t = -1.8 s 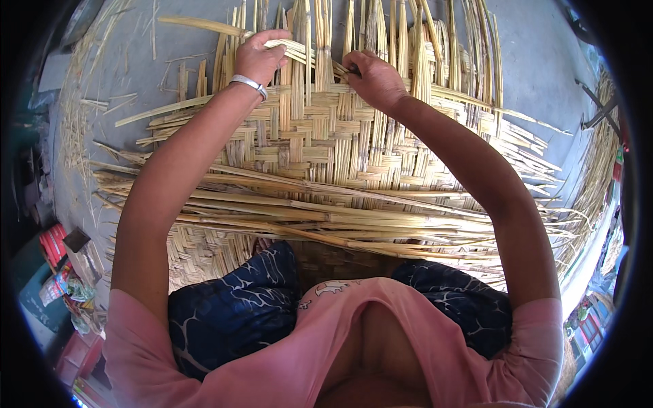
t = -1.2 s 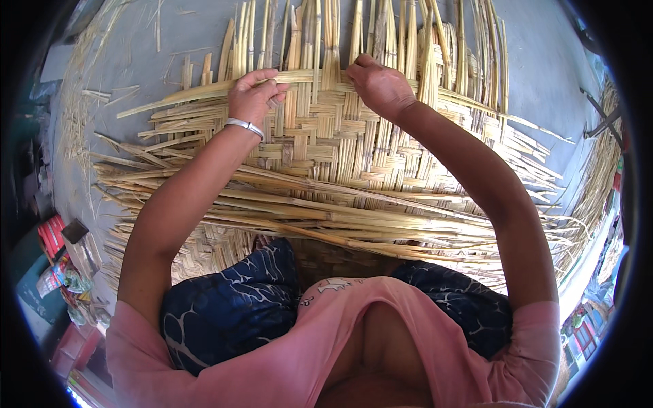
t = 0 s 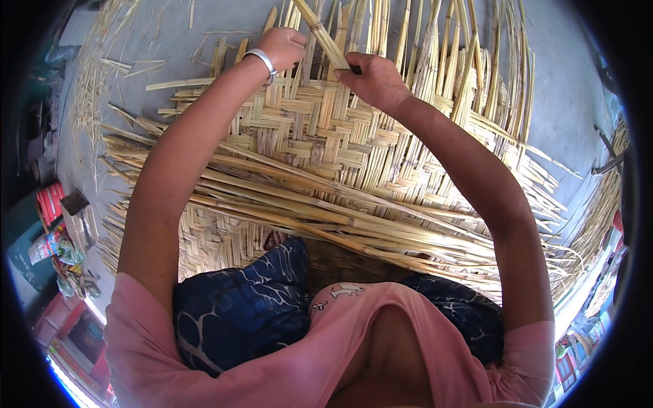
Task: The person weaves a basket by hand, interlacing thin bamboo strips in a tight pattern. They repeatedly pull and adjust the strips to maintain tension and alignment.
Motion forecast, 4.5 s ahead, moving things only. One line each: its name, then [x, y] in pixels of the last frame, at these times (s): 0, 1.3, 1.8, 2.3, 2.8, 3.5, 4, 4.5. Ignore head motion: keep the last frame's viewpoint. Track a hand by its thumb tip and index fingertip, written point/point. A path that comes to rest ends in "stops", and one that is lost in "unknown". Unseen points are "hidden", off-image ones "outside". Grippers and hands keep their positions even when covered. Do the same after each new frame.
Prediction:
flat bamboo strip with a thin tapered end: [337, 58] [342, 58] [343, 53] [346, 52] [336, 57] [327, 67] [330, 76] [333, 80]
left hand: [304, 54]/[302, 39] [309, 41]/[305, 35] [331, 58]/[321, 50] [326, 59]/[317, 54] [320, 54]/[315, 53] [292, 54]/[292, 46] [277, 72]/[278, 67] [292, 121]/[284, 95]
right hand: [339, 74]/[344, 73] [341, 75]/[344, 71] [342, 70]/[343, 65] [343, 68]/[347, 70] [338, 68]/[341, 68] [338, 66]/[340, 66] [358, 94]/[345, 81] [359, 100]/[344, 79]

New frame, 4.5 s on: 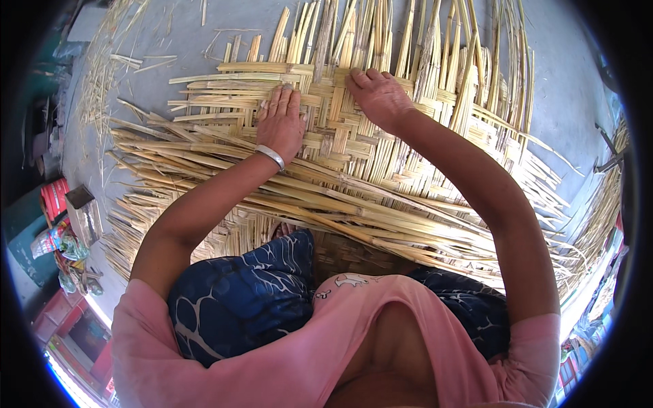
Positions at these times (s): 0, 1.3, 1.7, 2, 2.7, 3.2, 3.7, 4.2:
flat bamboo strip with a thin tapered end: [342, 78] [495, 117] [497, 115] [481, 70] [448, 57] [461, 63] [466, 68] [482, 73]
left hand: [301, 116]/[294, 91] [469, 121]/[474, 95] [469, 109]/[460, 100] [473, 92]/[463, 91] [457, 87]/[450, 83] [464, 92]/[456, 88] [469, 94]/[461, 88] [476, 95]/[468, 91]
right hand: [367, 97]/[351, 76] [523, 128]/[519, 121] [522, 130]/[519, 116] [494, 93]/[496, 84] [499, 89]/[499, 73] [489, 83]/[490, 82] [478, 69]/[479, 65] [471, 49]/[474, 48]

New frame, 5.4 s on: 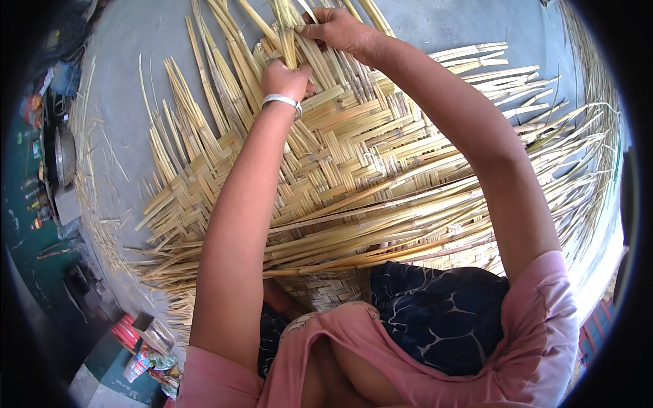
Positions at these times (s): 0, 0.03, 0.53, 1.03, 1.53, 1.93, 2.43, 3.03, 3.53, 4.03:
flat bamboo strip with a thin tapered end: [288, 43] [277, 45] [279, 69] [312, 45] [350, 66] [349, 68] [352, 72] [396, 52] [382, 50] [334, 41]
left hand: [310, 62]/[301, 65] [306, 59]/[297, 63] [275, 49]/[289, 56] [312, 71]/[317, 64] [291, 85]/[276, 65] [313, 118]/[296, 92] [314, 118]/[297, 94] [364, 72]/[355, 52] [371, 71]/[351, 70] [353, 56]/[344, 60]
right hand: [299, 32]/[299, 33] [297, 31]/[297, 31] [297, 25]/[297, 28] [308, 26]/[304, 25] [358, 56]/[349, 50] [357, 62]/[354, 55] [363, 67]/[359, 60] [451, 32]/[438, 36] [387, 26]/[388, 29] [389, 34]/[389, 32]

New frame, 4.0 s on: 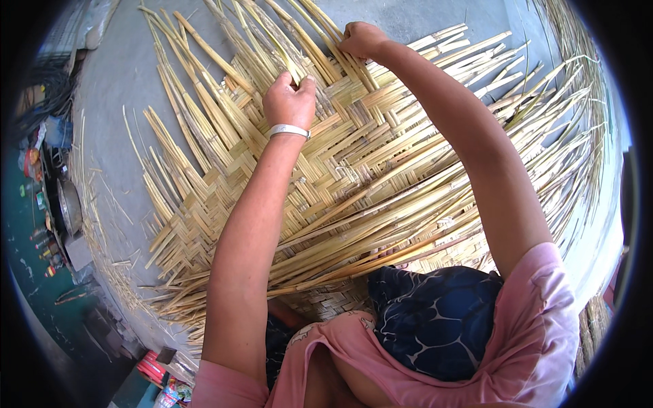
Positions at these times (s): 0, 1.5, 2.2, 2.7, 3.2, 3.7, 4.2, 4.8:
flat bamboo strip with a thin tapered end: [289, 65] [283, 62] [315, 64] [345, 71] [346, 74] [348, 87] [344, 87] [340, 85]
left hand: [309, 76]/[302, 81] [308, 74]/[300, 82] [314, 80]/[306, 67] [319, 96]/[312, 82] [324, 102]/[317, 85] [323, 102]/[301, 75] [323, 101]/[299, 77] [322, 108]/[306, 86]
right hand: [343, 44]/[345, 42] [316, 56]/[315, 53] [325, 49]/[322, 45] [352, 58]/[348, 52] [352, 57]/[354, 54] stops

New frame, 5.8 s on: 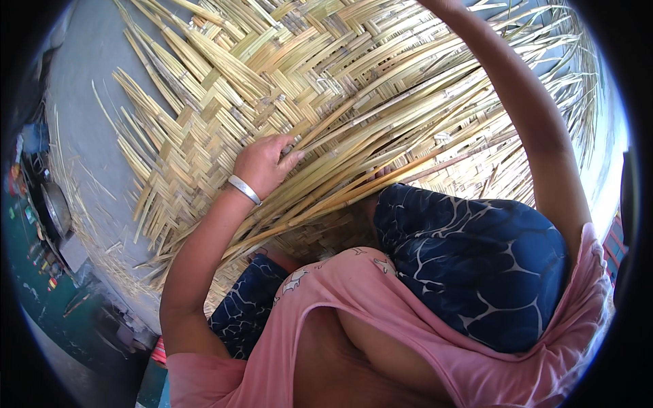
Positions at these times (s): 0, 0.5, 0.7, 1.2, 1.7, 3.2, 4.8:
long flexible bamboo strip: hidden hidden hidden [333, 160] [345, 159] [339, 143] [248, 141]
left hand: [297, 151]/[289, 139] [285, 151]/[281, 142] [307, 179]/[302, 166] [299, 181]/[295, 174] [313, 204]/[310, 192] [308, 171]/[311, 175] unknown
right hand: outside [370, 103]/[361, 85] [369, 120]/[362, 107] [383, 167]/[371, 154] [390, 159]/[390, 152] [387, 133]/[379, 119] [251, 217]/[238, 205]

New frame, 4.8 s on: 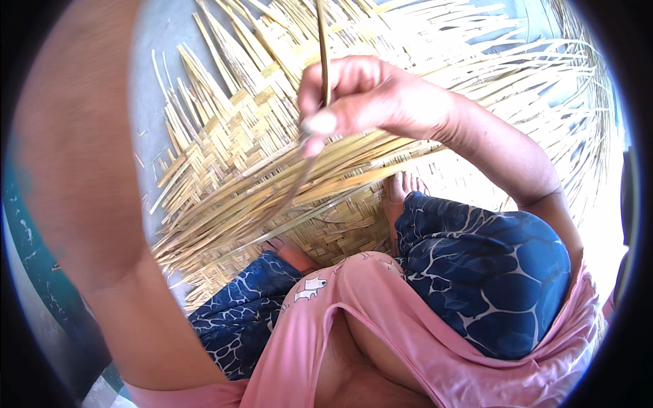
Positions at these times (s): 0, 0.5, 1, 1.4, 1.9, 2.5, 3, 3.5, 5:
long flexible bamboo strip: [325, 71] [247, 40] [154, 110] [128, 102] [208, 109] [259, 58] [235, 56] [265, 52] [276, 63]
right hand: [313, 127]/[297, 129] [306, 16]/[313, 44] [103, 144]/[130, 133] [54, 131]/[69, 117] [209, 57]/[240, 43] [280, 40]/[289, 30] [252, 9]/[244, 3] [268, 39]/[267, 40] [282, 37]/[285, 27]

